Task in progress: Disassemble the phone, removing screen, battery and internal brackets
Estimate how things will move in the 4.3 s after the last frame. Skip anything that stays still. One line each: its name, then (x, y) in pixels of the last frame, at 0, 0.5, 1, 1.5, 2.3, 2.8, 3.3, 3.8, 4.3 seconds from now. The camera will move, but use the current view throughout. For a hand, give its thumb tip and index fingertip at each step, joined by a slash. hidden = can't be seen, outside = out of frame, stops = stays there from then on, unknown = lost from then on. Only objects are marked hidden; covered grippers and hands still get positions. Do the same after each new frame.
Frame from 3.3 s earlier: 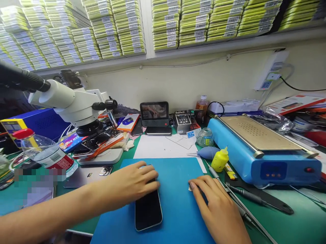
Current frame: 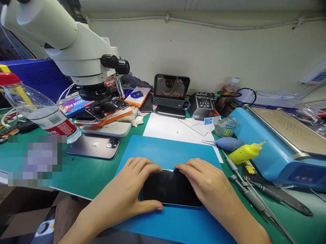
small razor blade: (177, 170) (177, 172) (178, 171) (177, 171) (180, 164) (156, 166) stops
left hand: (158, 202)/(162, 174) (158, 200)/(162, 174) (159, 203)/(162, 167) (155, 198)/(161, 166) (157, 202)/(161, 161) (161, 206)/(159, 154) stops
right hand: (184, 168)/(176, 168) (183, 167)/(174, 170) (186, 168)/(178, 170) (185, 167)/(177, 171) (185, 161)/(177, 163) (161, 163)/(155, 165) (161, 164)/(157, 171) (160, 163)/(155, 169) (160, 165)/(155, 172)

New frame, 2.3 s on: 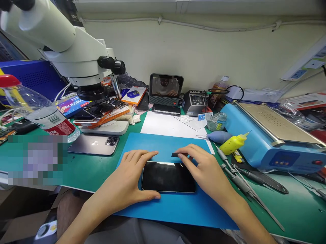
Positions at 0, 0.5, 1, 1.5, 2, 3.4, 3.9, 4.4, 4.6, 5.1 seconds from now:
black-screen smartphone: (168, 177) (165, 175) (163, 176) (168, 176) (167, 176) (169, 152) (168, 180) (168, 182) stops
small razor blade: (176, 155) (149, 158) (147, 161) (149, 160) (149, 161) (207, 159) (207, 162) (188, 167) (178, 167) (173, 168)
left hand: (155, 191)/(158, 153) (159, 194)/(156, 147) (159, 193)/(156, 147) (158, 190)/(157, 148) (157, 189)/(156, 149) (160, 132)/(163, 128) (193, 161)/(184, 167) (170, 200)/(169, 162) (165, 198)/(161, 167) (165, 202)/(161, 168)
right hand: (180, 152)/(173, 155) (158, 156)/(152, 158) (158, 157)/(155, 163) (157, 156)/(153, 161) (157, 157)/(153, 164) (203, 159)/(193, 157) (200, 161)/(193, 159) (187, 161)/(181, 164) (178, 162)/(172, 164) (177, 163)/(171, 167)

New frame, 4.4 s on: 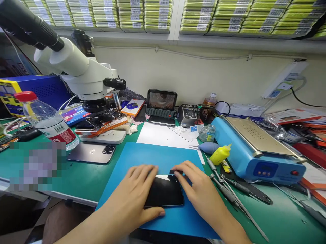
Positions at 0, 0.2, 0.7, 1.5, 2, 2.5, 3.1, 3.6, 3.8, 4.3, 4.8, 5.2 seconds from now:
black-screen smartphone: (159, 190) (160, 190) (159, 192) (158, 191) (162, 188) (153, 186) (159, 182) (158, 179) (162, 179) stops
small razor blade: (173, 172) (165, 172) (165, 175) (164, 171) (188, 170) (195, 170) stops
left hand: (161, 210)/(161, 171) (156, 208)/(154, 176) (156, 212)/(153, 176) (155, 209)/(154, 175) (152, 198)/(166, 169) (150, 175)/(155, 154) (151, 189)/(166, 167) (150, 187)/(159, 169) (152, 187)/(163, 169) (156, 185)/(164, 167) (172, 143)/(172, 138) (165, 131)/(164, 125)
right hand: (177, 170)/(171, 172) (169, 170)/(163, 173) (168, 172)/(162, 175) (164, 168)/(162, 171) (193, 179)/(183, 164) (181, 214)/(165, 192) (196, 188)/(187, 187) (198, 205)/(192, 189) (199, 212)/(195, 192) (205, 197)/(196, 190) (208, 182)/(199, 188) (207, 184)/(197, 184)

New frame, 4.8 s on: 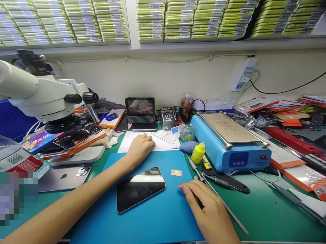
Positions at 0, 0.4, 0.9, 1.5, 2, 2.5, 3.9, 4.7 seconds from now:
black-screen smartphone: (141, 189) (141, 189) (141, 189) (141, 189) (141, 189) (138, 200) (137, 197) (136, 200)
gray precision screwdriver: (199, 180) (199, 180) (199, 180) (199, 180) (199, 180) (202, 193) (199, 184) (196, 187)
left hand: (155, 148)/(155, 142) (146, 137)/(145, 131) (125, 130)/(123, 125) (120, 136)/(120, 130) (124, 155)/(123, 155) (128, 211)/(135, 187) (121, 178)/(125, 165) (123, 185)/(128, 191)
right hand: (185, 184)/(179, 192) (184, 186)/(177, 188) (186, 184)/(178, 188) (183, 184)/(180, 189) (221, 177)/(213, 171) (202, 186)/(201, 188) (193, 182)/(202, 166) (190, 181)/(193, 173)

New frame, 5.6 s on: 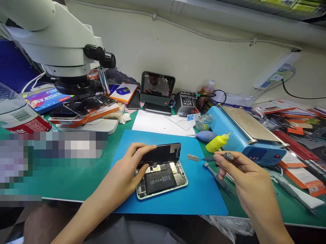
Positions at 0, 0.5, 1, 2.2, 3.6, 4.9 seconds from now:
gray precision screwdriver: (221, 157) (219, 156) (167, 154) (162, 157) (168, 154) (171, 153)
left hand: (144, 161)/(155, 147) (144, 162)/(152, 163) (145, 162)/(151, 162) (145, 162)/(151, 162) (145, 162)/(151, 165) (145, 159)/(147, 166)
right hand: (215, 152)/(214, 155) (205, 156)/(228, 140) (160, 160)/(167, 138) (157, 165)/(156, 144) (161, 162)/(167, 140) (162, 158)/(170, 138)

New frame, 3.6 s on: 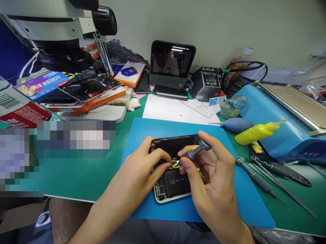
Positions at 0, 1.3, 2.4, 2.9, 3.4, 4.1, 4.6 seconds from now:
gray precision screwdriver: (196, 151) (201, 149) (203, 157) (228, 147) (219, 144) (215, 148) (220, 146)
left hand: (163, 158)/(170, 162) (164, 155)/(167, 164) (165, 162)/(173, 166) (166, 156)/(171, 163) (165, 154)/(168, 163) (165, 155)/(169, 164) (164, 152)/(168, 157)
right hand: (185, 160)/(198, 132) (186, 155)/(203, 130) (191, 162)/(211, 136) (211, 153)/(232, 129) (206, 151)/(223, 128) (201, 154)/(216, 134) (204, 152)/(220, 131)

